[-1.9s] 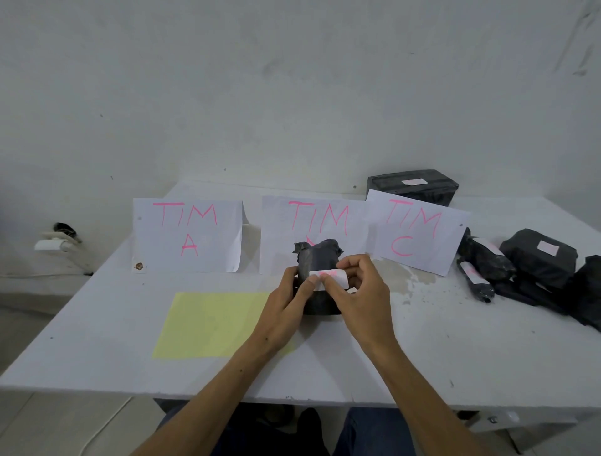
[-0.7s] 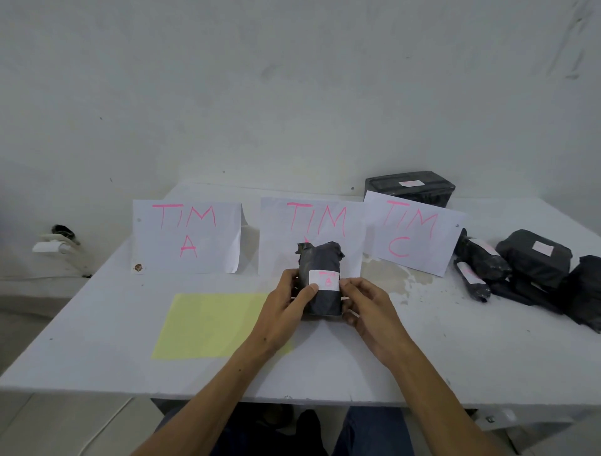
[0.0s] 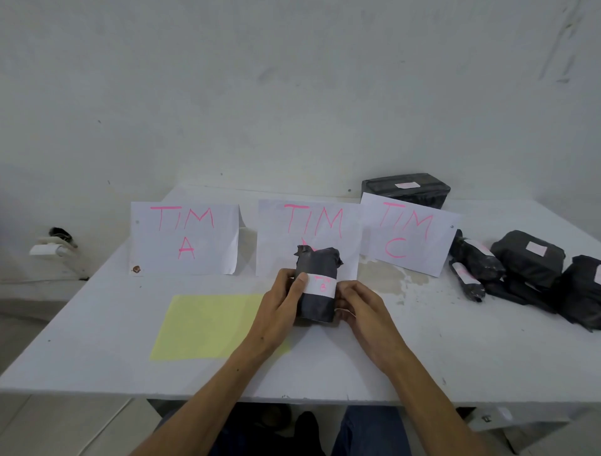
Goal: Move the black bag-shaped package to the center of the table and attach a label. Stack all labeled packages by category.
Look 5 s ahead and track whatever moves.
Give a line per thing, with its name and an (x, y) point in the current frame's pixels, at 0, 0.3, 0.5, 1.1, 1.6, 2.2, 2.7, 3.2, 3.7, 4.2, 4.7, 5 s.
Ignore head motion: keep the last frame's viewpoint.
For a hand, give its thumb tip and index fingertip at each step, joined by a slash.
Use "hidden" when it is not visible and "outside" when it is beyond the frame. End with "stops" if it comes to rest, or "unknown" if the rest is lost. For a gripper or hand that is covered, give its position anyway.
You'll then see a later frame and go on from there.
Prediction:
black bag-shaped package: (317, 284) (316, 288) (326, 289) (368, 284) (364, 287) (397, 295) (405, 290) (435, 273) (431, 275) (435, 273) (408, 184) (338, 135)
small black wrapped package: (478, 259) (478, 259) (478, 259) (478, 259) (478, 259) (478, 259) (478, 259) (479, 252) (482, 258) (501, 256) (450, 213) (428, 169)
left hand: (303, 273)/(306, 279) (299, 274)/(304, 283) (304, 278)/(309, 287) (294, 281)/(300, 283) (264, 333)/(268, 306) (298, 322)/(304, 310) (422, 316)/(393, 271) (452, 298)/(428, 265) (448, 299)/(422, 265) (453, 297)/(423, 260) (424, 194)/(389, 175) (345, 133)/(339, 136)
right hand: (342, 285)/(330, 288) (328, 291)/(329, 293) (314, 306)/(331, 282) (341, 305)/(383, 271) (338, 312)/(374, 280) (371, 318)/(414, 281) (479, 301)/(485, 287) (473, 256)/(498, 259) (473, 273)/(499, 261) (477, 271)/(509, 257) (430, 227)/(451, 211) (407, 171)/(424, 167)

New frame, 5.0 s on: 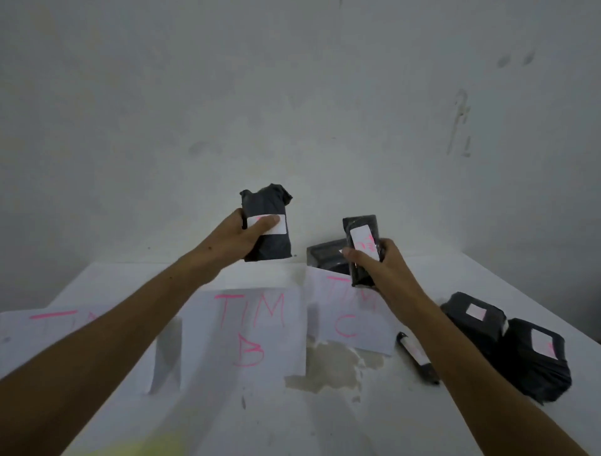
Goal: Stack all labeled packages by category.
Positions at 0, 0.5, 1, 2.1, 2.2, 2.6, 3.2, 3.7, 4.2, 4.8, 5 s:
black bag-shaped package: (267, 223) (267, 247) (259, 270) (250, 258) stops
small black wrapped package: (363, 249) (317, 239) (315, 249) (319, 265) (317, 265) (313, 263) stops
thin black roll package: (417, 356) (417, 356) (417, 356) (417, 356) (417, 356) (417, 356) (417, 356) (417, 356) (425, 359) (399, 371) (405, 379)
left hand: (276, 217)/(272, 218) (269, 255)/(270, 239) (261, 281)/(257, 264) (255, 259)/(257, 243) (255, 259)/(257, 244) (256, 258)/(256, 242) (300, 237)/(293, 226) (409, 330)/(412, 328) (409, 362)/(409, 369) (401, 357)/(406, 364) (408, 366)/(412, 371)
right hand: (344, 252)/(360, 244) (313, 255)/(325, 229) (320, 264)/(323, 237) (321, 274)/(321, 254) (319, 273)/(317, 255) (317, 260)/(315, 241) (389, 257)/(389, 257) (418, 348)/(426, 341) (427, 366)/(439, 365) (445, 356)/(450, 361) (460, 349)/(467, 348)

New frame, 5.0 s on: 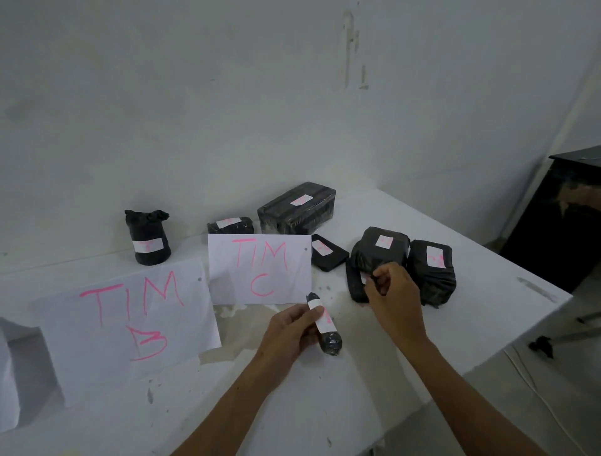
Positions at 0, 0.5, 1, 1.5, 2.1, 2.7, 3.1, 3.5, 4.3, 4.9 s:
thin black roll package: (324, 322) (325, 323) (327, 322) (249, 232) (85, 201) (101, 165) (169, 186) (202, 214) (223, 228) (230, 237)
medium black box package: (381, 250) (379, 248) (360, 232) (295, 185) (131, 179) (73, 182) (77, 263) (80, 290) (73, 272) (73, 272)
left hand: (321, 311)/(327, 315) (321, 311)/(327, 314) (324, 311)/(326, 316) (250, 204)/(259, 210) (80, 165)/(104, 177) (34, 165)/(43, 155) (48, 238)/(30, 221) (56, 258)/(48, 254) (215, 231)/(205, 229) (212, 238)/(209, 232)
right hand: (369, 281)/(374, 280) (354, 256)/(388, 247) (348, 270)/(386, 236) (282, 239)/(325, 184) (84, 235)/(101, 202) (84, 171)/(98, 185) (165, 188)/(171, 193) (205, 220)/(202, 212) (224, 230)/(224, 224) (231, 224)/(227, 218)

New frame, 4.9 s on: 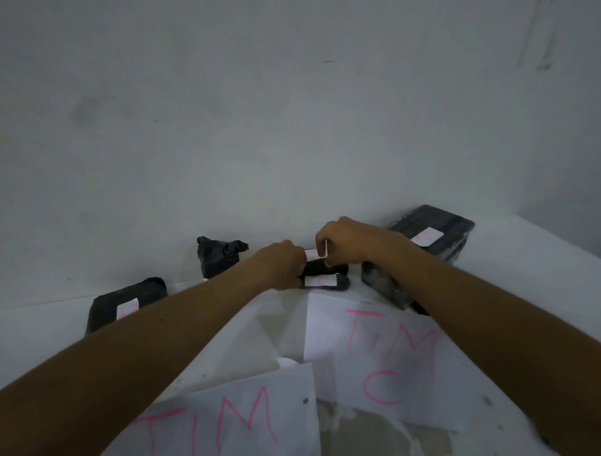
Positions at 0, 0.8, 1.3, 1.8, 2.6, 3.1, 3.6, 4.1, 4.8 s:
flat black package: (584, 436) (584, 436) (561, 395) (558, 405) outside outside (381, 382) (127, 319) (223, 324)
flat black package: outside outside outside outside outside outside (472, 305) (273, 242) (252, 248)
left hand: (300, 281)/(296, 270) (593, 349)/(597, 368) outside/(561, 417) outside/(561, 422) outside outside (373, 302)/(359, 262) (146, 293)/(138, 259) (205, 315)/(206, 295)
right hand: (328, 264)/(323, 256) (582, 308)/(575, 313) (580, 419)/outside outside outside outside (510, 341)/(459, 289) (293, 253)/(284, 225) (255, 235)/(245, 227)

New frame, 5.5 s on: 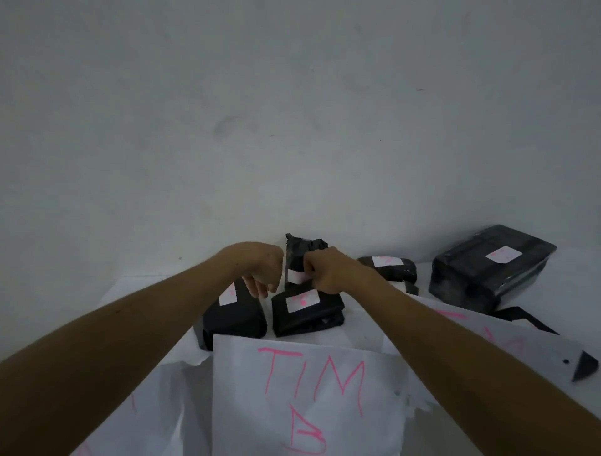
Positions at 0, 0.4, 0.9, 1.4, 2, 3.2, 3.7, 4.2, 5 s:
chunky black wrapped package: outside outside outside outside outside (404, 230) (391, 253) (403, 273) (407, 283)
large black box package: (493, 267) (493, 267) (493, 267) (493, 267) (493, 267) (493, 267) (493, 267) (490, 268) (506, 267)
small flat black package: (535, 331) (535, 331) (535, 331) (535, 331) (535, 331) (535, 331) (535, 331) (535, 331) (537, 345)
left hand: (272, 286)/(273, 279) (339, 262)/(344, 265) outside outside outside (388, 223)/(374, 232) (385, 241)/(374, 246) (378, 272)/(380, 281) (522, 274)/(468, 249)
right hand: (317, 279)/(310, 274) (372, 266)/(366, 270) outside outside outside (418, 264)/(424, 193) (507, 253)/(515, 255) (478, 267)/(530, 260) (518, 338)/(538, 323)

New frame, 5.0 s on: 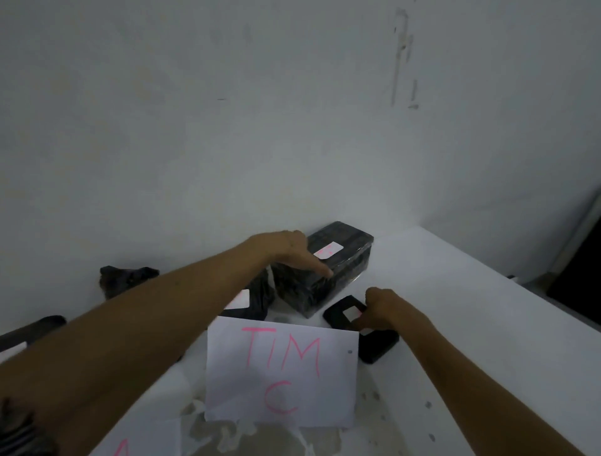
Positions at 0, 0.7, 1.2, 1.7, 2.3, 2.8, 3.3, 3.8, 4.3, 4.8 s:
medium black box package: (26, 338) (26, 338) (26, 338) (26, 338) (26, 338) (56, 365) (61, 362) outside outside outside
large black box package: (323, 265) (311, 202) (9, 214) outside outside hidden hidden hidden hidden hidden
small flat black package: (362, 327) (364, 322) (291, 220) (36, 271) outside outside (43, 309) (87, 278) outside outside
left hand: (334, 269)/(301, 251) (300, 234)/(274, 175) (54, 252)/(0, 196) outside outside outside (55, 357)/outside outside outside outside
right hand: (346, 325)/(365, 306) (352, 328)/(369, 304) (288, 214)/(299, 204) (49, 264)/(54, 233) outside outside (62, 294)/(76, 290) (107, 263)/(127, 257) outside/(49, 269) outside

